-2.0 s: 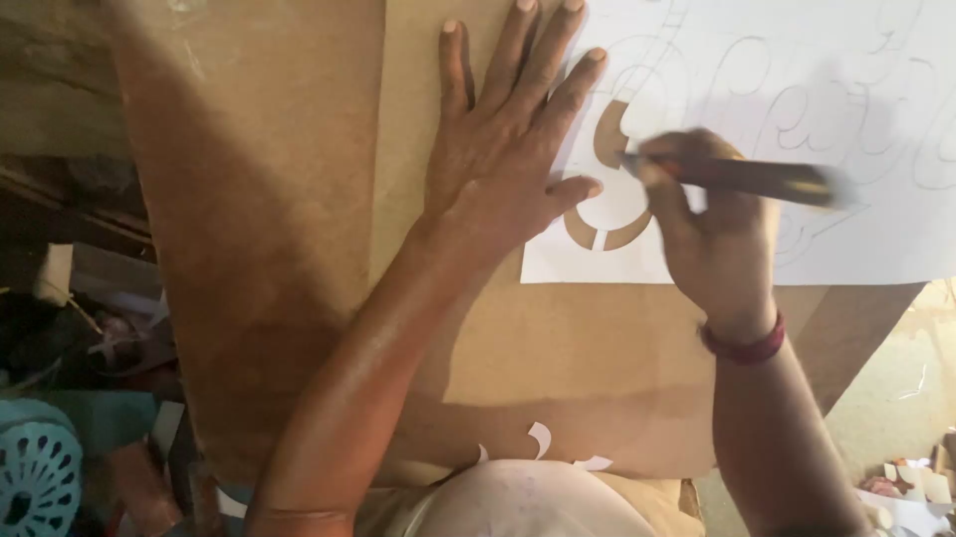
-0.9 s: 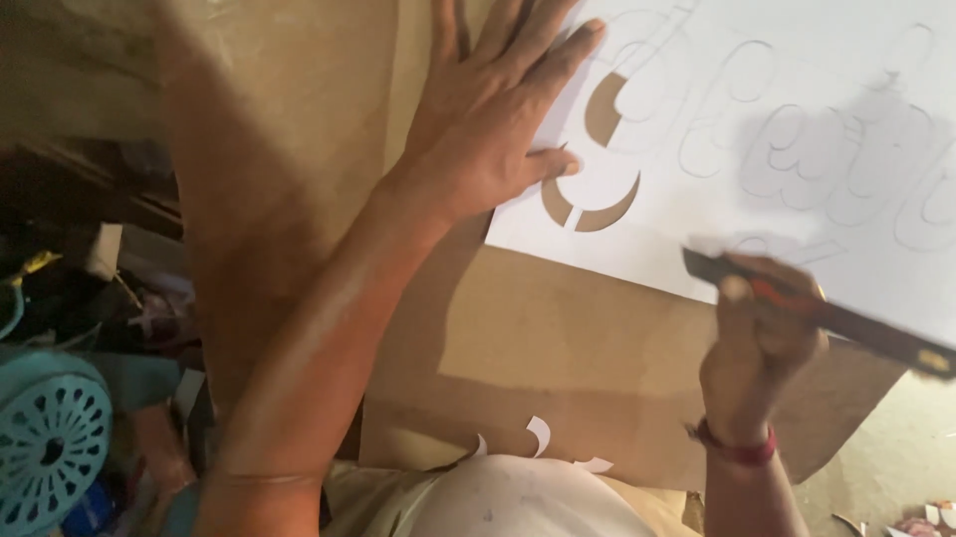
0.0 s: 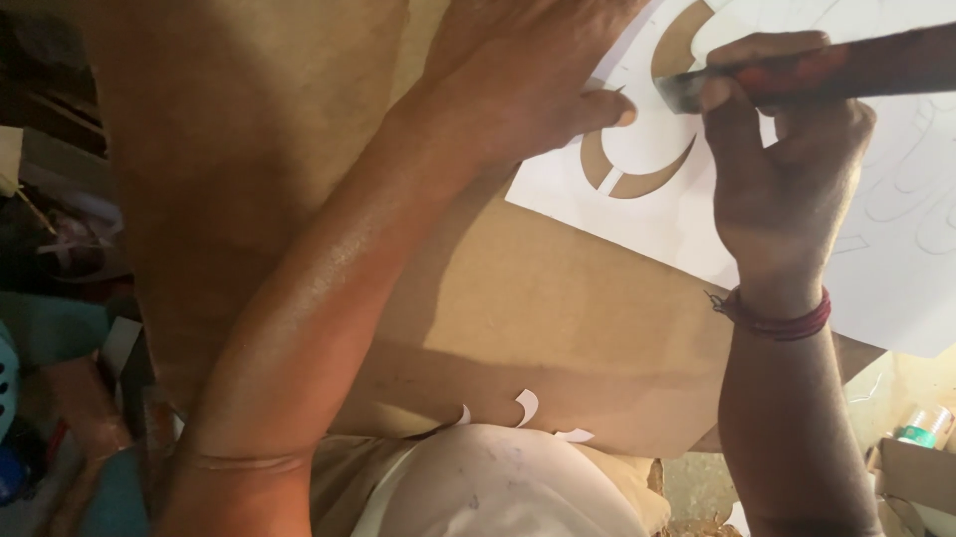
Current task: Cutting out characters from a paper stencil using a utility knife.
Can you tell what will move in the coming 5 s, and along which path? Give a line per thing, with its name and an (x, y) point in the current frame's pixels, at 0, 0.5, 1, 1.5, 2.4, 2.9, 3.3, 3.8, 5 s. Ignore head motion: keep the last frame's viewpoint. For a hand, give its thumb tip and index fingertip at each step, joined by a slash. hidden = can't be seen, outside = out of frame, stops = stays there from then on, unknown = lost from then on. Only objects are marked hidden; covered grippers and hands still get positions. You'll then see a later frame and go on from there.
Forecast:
black and red utility knife: (822, 75) (792, 77) (776, 40) (763, 42) (747, 54) (746, 61) (757, 63) (782, 51) (753, 67)
left hand: (619, 116)/outside (616, 114)/(608, 42) (604, 103)/(575, 61) (596, 103)/(560, 60) (589, 107)/(554, 60) (589, 108)/(555, 50) (591, 105)/(566, 38) (592, 108)/(578, 29) (589, 108)/(555, 54)
right hand: (713, 88)/(715, 72) (723, 116)/(713, 100) (703, 92)/(701, 76) (690, 89)/(684, 71) (692, 100)/(691, 86) (688, 98)/(687, 91) (694, 110)/(702, 108) (684, 96)/(675, 78) (682, 103)/(677, 90)

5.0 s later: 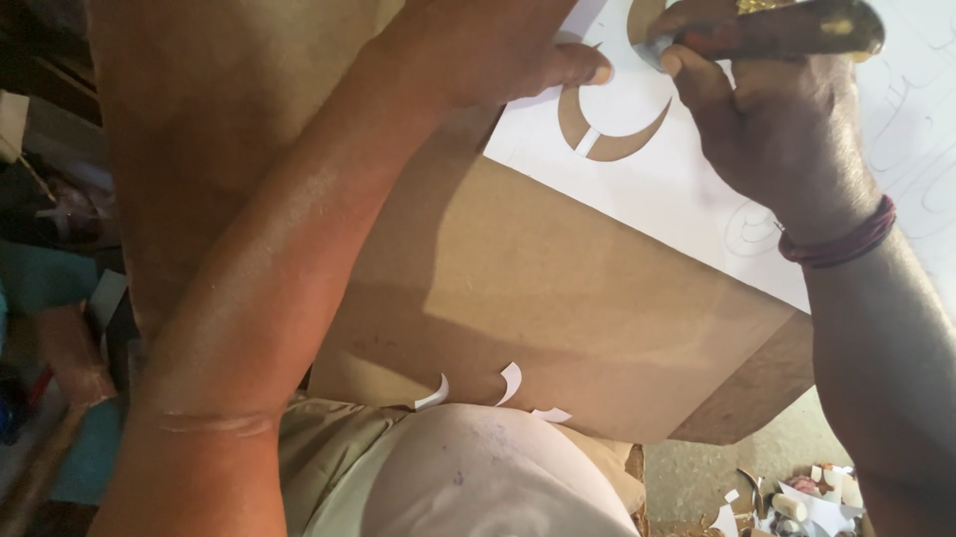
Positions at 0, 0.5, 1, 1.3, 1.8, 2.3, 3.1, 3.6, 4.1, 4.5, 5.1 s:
black and red utility knife: (765, 34) (748, 56) (752, 71) (783, 70) (740, 128) (853, 370) (950, 286) (860, 330) (780, 309) (766, 307) outside
white paper stencil sheet: (822, 127) (822, 127) (822, 127) (822, 127) (822, 127) (863, 138) (855, 119) (859, 142) (873, 134) (866, 119) (760, 88)
left hand: (596, 79)/(564, 23) (596, 88)/(583, 12) (596, 87)/outside (612, 87)/outside (587, 103)/outside (591, 130)/outside (531, 224)/(512, 88) outside outside outside (541, 40)/(551, 6)
right hand: (690, 71)/(685, 58) (677, 71)/(669, 62) (662, 71)/(676, 66) (682, 80)/(684, 63) (662, 103)/(663, 77) (829, 343)/(824, 332) (950, 296)/(944, 268) (817, 309)/(813, 300) (722, 281)/(725, 259) (707, 283)/(716, 258) outside

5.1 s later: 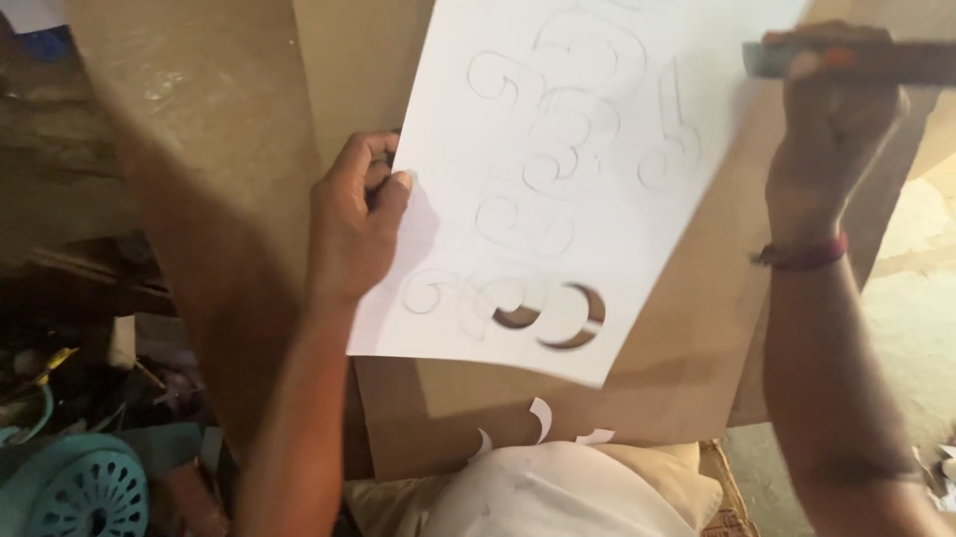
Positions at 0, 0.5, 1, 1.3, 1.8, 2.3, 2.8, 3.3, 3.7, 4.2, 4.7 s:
black and red utility knife: (859, 61) (748, 227) (718, 201) (713, 194) (712, 176) (713, 168) (704, 181) (773, 211) (669, 171) (637, 162) (639, 158)
white paper stencil sheet: (575, 134) (610, 82) (606, 94) (614, 112) (603, 137) (603, 137) (603, 137) (587, 137) (549, 154) (536, 160) (536, 160)
left hand: (405, 177)/(402, 151) (462, 122)/(455, 94) (469, 118)/(448, 49) (581, 231)/(548, 137) (586, 225)/(544, 136) (594, 227)/(547, 136) (592, 228)/(552, 131) (571, 233)/(527, 134) (545, 221)/(494, 117) stops
right hand: (801, 57)/(811, 42) (675, 215)/(674, 196) (651, 191)/(654, 178) (643, 186)/(645, 176) (638, 178)/(635, 171) (640, 172)/(636, 169) (631, 187)/(632, 186) (689, 193)/(700, 174) (587, 166)/(587, 155) (568, 166)/(565, 165) (572, 171)/(565, 166)

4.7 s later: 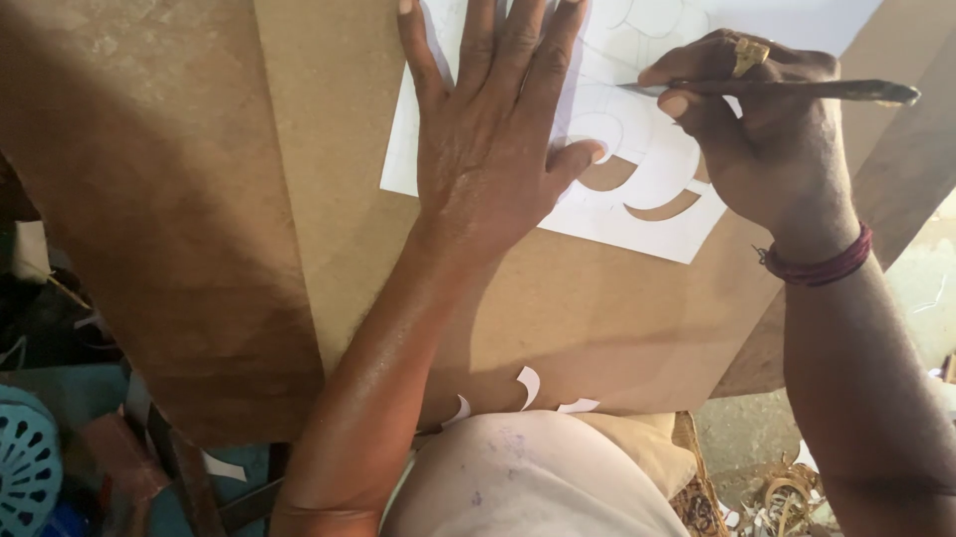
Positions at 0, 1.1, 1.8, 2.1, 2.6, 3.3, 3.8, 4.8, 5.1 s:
black and red utility knife: (769, 90) (765, 70) (790, 86) (798, 91) (818, 110) (827, 132) (829, 151) (824, 181) (815, 189)
white paper stencil sheet: (615, 72) (615, 72) (615, 72) (615, 72) (631, 77) (629, 83) (628, 89) (628, 89) (620, 89)
right hand: (664, 96)/(659, 87) (657, 96)/(666, 81) (692, 102)/(692, 93) (707, 109)/(701, 102) (706, 120)/(700, 113) (715, 137)/(709, 130) (722, 139)/(709, 139) (710, 163)/(700, 164) (718, 163)/(728, 138)

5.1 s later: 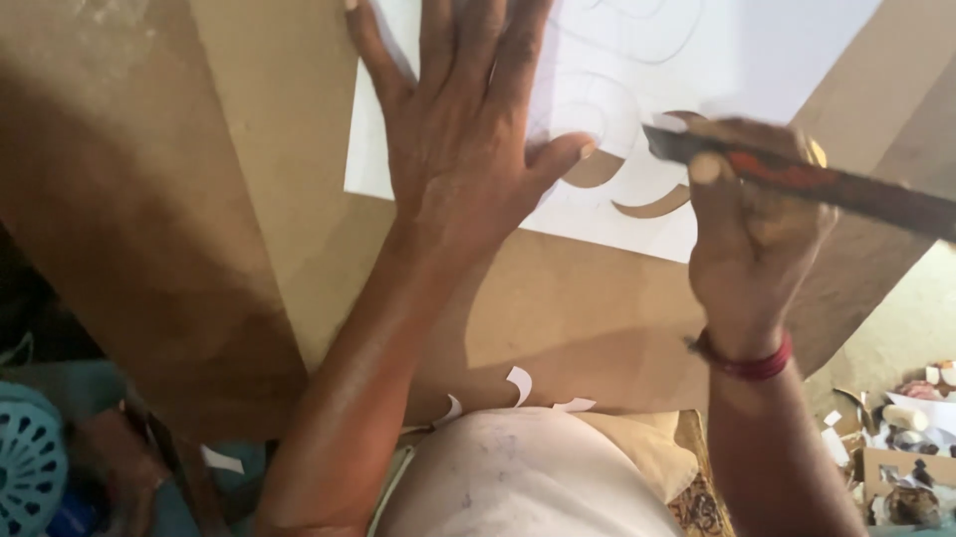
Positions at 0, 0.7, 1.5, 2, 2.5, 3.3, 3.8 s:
black and red utility knife: (804, 179) (745, 108) (712, 122) (717, 108) (732, 108) (755, 140) (761, 163)
white paper stencil sheet: (597, 72) (549, 82) (549, 82) (549, 82) (549, 82) (586, 88) (580, 84)
left hand: (581, 145)/outside (582, 142)/outside (577, 139)/outside (570, 141)/outside (570, 140)/outside stops
right hand: (701, 151)/(711, 124) (631, 103)/(633, 102) (603, 104)/(614, 98) (618, 111)/(618, 99) (648, 129)/(643, 117) (644, 130)/(637, 133) (645, 141)/(637, 134)

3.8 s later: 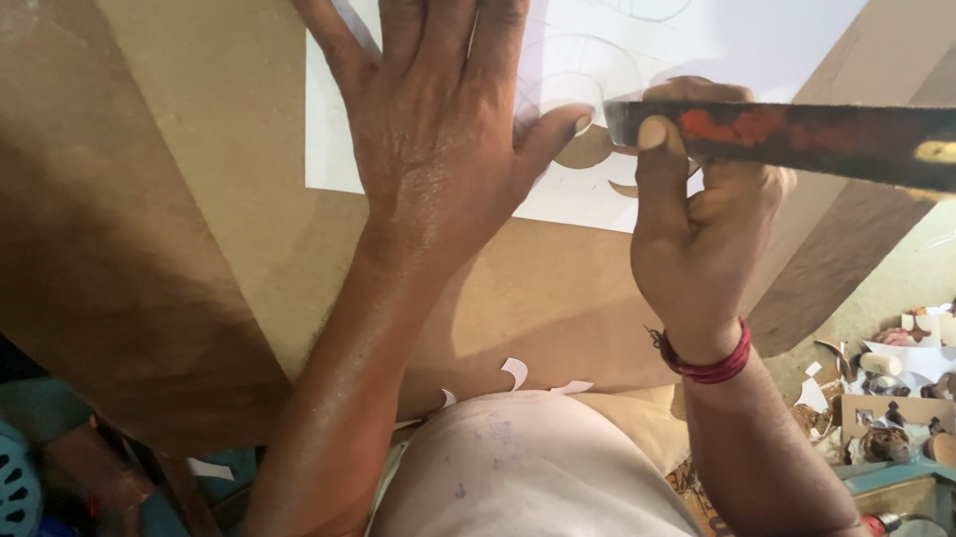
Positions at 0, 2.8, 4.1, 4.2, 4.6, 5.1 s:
black and red utility knife: (789, 134) (744, 138) (824, 88) (811, 115) (802, 138) (798, 134)
small curved white paper cutout: hidden hidden (577, 124) (583, 135) (553, 249) (517, 385)
right hand: (657, 115)/(648, 108) (639, 130)/(650, 114) (704, 84)/(710, 61) (707, 87)/(720, 57) (706, 102)/(715, 74) (714, 100)/(708, 75)

